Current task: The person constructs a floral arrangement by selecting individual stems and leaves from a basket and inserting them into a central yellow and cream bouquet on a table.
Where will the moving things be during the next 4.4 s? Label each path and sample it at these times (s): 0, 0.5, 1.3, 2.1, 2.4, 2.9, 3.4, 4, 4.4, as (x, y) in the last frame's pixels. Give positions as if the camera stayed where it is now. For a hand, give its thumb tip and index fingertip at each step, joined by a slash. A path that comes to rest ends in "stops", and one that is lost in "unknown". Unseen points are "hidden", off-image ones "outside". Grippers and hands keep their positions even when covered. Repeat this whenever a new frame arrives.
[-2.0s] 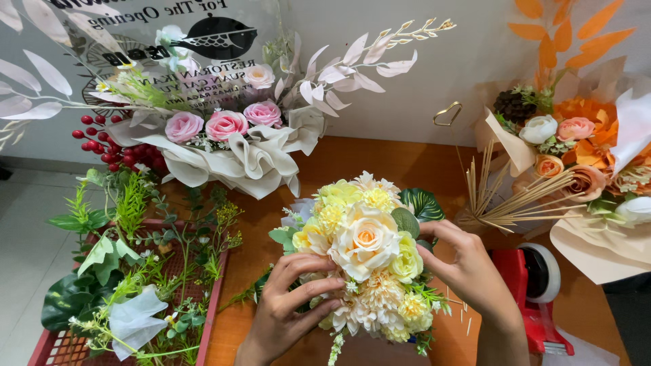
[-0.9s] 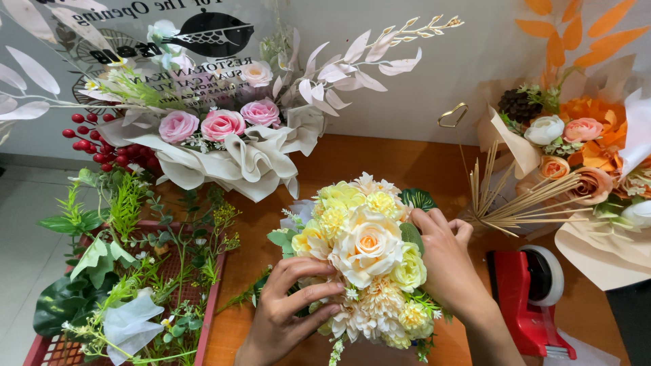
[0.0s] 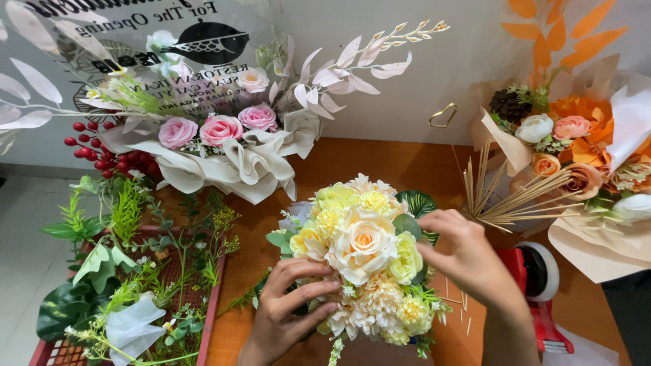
left hand: (337, 303)/(338, 284) (335, 305)/(337, 288) (273, 273)/(280, 265) (272, 281)/(281, 273) (285, 288)/(290, 275) (332, 309)/(328, 298) (242, 283)/(254, 278) (321, 281)/(316, 244) (294, 269)/(290, 236)
right hand: (415, 248)/(410, 232) (414, 260)/(423, 249) (444, 251)/(444, 243) (425, 266)/(424, 250) (463, 256)/(460, 253) (397, 284)/(391, 272) (372, 300)/(371, 297) (382, 300)/(378, 294) (378, 299)/(376, 293)

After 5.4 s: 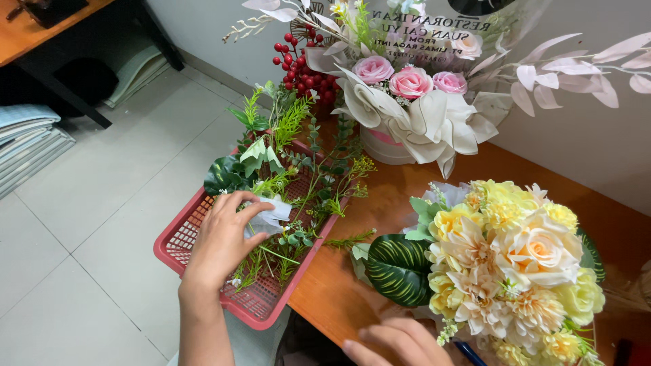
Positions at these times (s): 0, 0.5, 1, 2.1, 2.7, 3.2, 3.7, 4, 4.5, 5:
white tulle piece: (269, 216) (228, 196) (231, 201) (273, 204) stops
small leafy sprig with yellow-green berries: (298, 237) (298, 237) (308, 219) (375, 234) (417, 226) (450, 248) (466, 234) (510, 231) (562, 249) (563, 237)
left hand: (268, 238)/(271, 209) (216, 206)/(221, 199) (208, 217)/(223, 207) (391, 251)/(386, 243) (433, 250)/(424, 243) (467, 283)/(454, 277) (479, 281)/(456, 265) (522, 287)/(505, 276) (558, 306)/(548, 295) (552, 287)/(546, 277)
right hand: (360, 344)/(341, 338) (309, 239)/(311, 221) (322, 222)/(322, 221) (371, 300)/(390, 268) (409, 287)/(413, 271) (478, 310)/(488, 303) (628, 363)/(622, 359) outside outside outside

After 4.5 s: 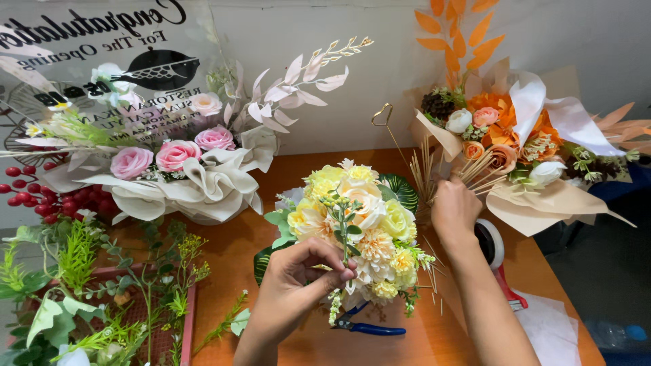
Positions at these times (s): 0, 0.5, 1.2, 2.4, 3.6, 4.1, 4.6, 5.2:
small leafy sprig with yellow-green berries: (344, 224) (339, 212) (360, 210) (373, 223) (317, 265) (308, 279) (114, 326) outside
thin wooden skewer: hidden (431, 188) (370, 305) (366, 306) (327, 310) (318, 323) (316, 330) (289, 364)
left hand: (350, 275)/(339, 273) (343, 262)/(336, 258) (356, 272)/(354, 255) (370, 277)/(355, 267) (327, 296)/(329, 299) (317, 312)/(318, 313) (151, 360)/(151, 353) outside
right hand: (450, 199)/(443, 198) (436, 192)/(438, 189) (370, 290)/(386, 263) (373, 288)/(379, 281) (327, 305)/(330, 307) (317, 322)/(319, 322) (320, 322)/(328, 301) (287, 342)/(283, 333)

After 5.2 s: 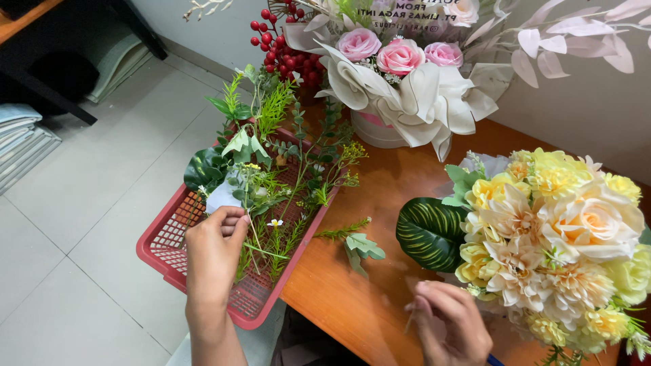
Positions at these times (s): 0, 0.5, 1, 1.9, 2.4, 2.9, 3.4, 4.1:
white tulle piece: (222, 198) (222, 198) (231, 196) (242, 210) stops
small leafy sprig with yellow-green berries: (245, 185) (223, 185) (291, 219) stops
thin wooden skewer: (411, 317) (362, 242) (349, 208) (361, 212) (301, 224) stops
pale green ivy leaf sprig: (245, 145) (245, 145) (245, 145) (237, 149) (233, 150) stops
left hand: (247, 218)/(247, 218) (223, 215)/(224, 213) (237, 215)/(235, 222) (259, 159)/(264, 161) (260, 164)/(263, 167) (277, 176)/(264, 168) (258, 167)/(264, 165) (254, 171)/(261, 168)
right hand: (418, 298)/(420, 288) (364, 254)/(346, 247) (344, 219)/(333, 211) (361, 227)/(345, 217) (306, 246)/(290, 231) (299, 242)/(293, 232) stops

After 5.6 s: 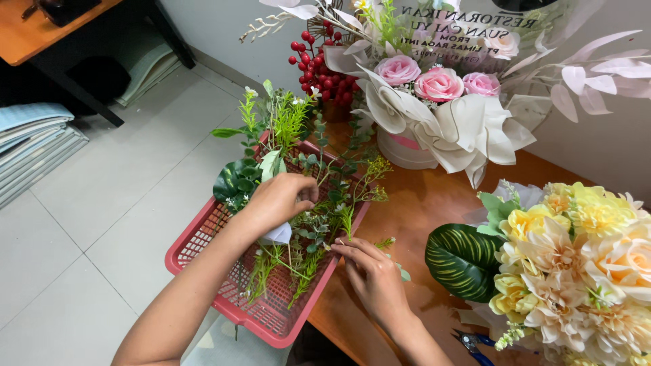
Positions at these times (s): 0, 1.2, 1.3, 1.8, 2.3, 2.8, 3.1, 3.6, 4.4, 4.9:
thin wooden skewer: (337, 244) (350, 245) (358, 246) hidden hidden hidden hidden hidden hidden hidden
long eucalyptus stem: (334, 178) (258, 186) (267, 183) (361, 195) outside outside outside (600, 98) (601, 146) (531, 200)
left hand: (312, 207)/(313, 202) (299, 218)/(298, 210) (317, 230)/(312, 214) (394, 279)/(391, 253) (568, 264)/(586, 238) (553, 276)/(583, 264) (551, 266)/(568, 262) (544, 254)/(565, 247) (600, 211)/(591, 197) (523, 204)/(512, 203)
right hand: (350, 259)/(332, 248) (359, 259)/(342, 256) (364, 265)/(351, 266) (406, 314)/(406, 301) outside outside (615, 203)/(606, 184) (569, 225)/(581, 223) (568, 232)/(583, 216) (557, 236)/(573, 240)

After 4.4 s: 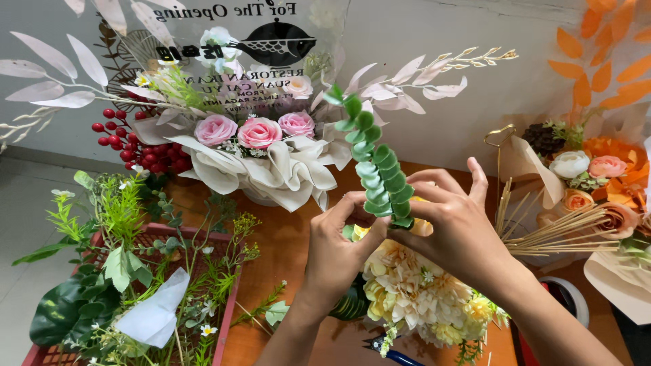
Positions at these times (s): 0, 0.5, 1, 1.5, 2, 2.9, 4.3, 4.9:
long eucalyptus stem: (374, 163) (354, 215) (381, 141) (392, 144) (383, 144) (386, 156) (350, 156) (338, 144)
left hand: (388, 217)/(380, 206) (344, 226)/(339, 227) (378, 232)/(381, 220) (384, 243)/(388, 228) (398, 250)/(393, 234) (391, 246)/(386, 225) (394, 222)/(370, 187) (414, 250)/(423, 239)
right hand: (385, 235)/(389, 218) (387, 236)/(397, 234) (390, 220)/(387, 221) (393, 227)/(393, 227) (395, 232)/(399, 233) (391, 237)/(392, 229) outside (464, 268)/(443, 253)

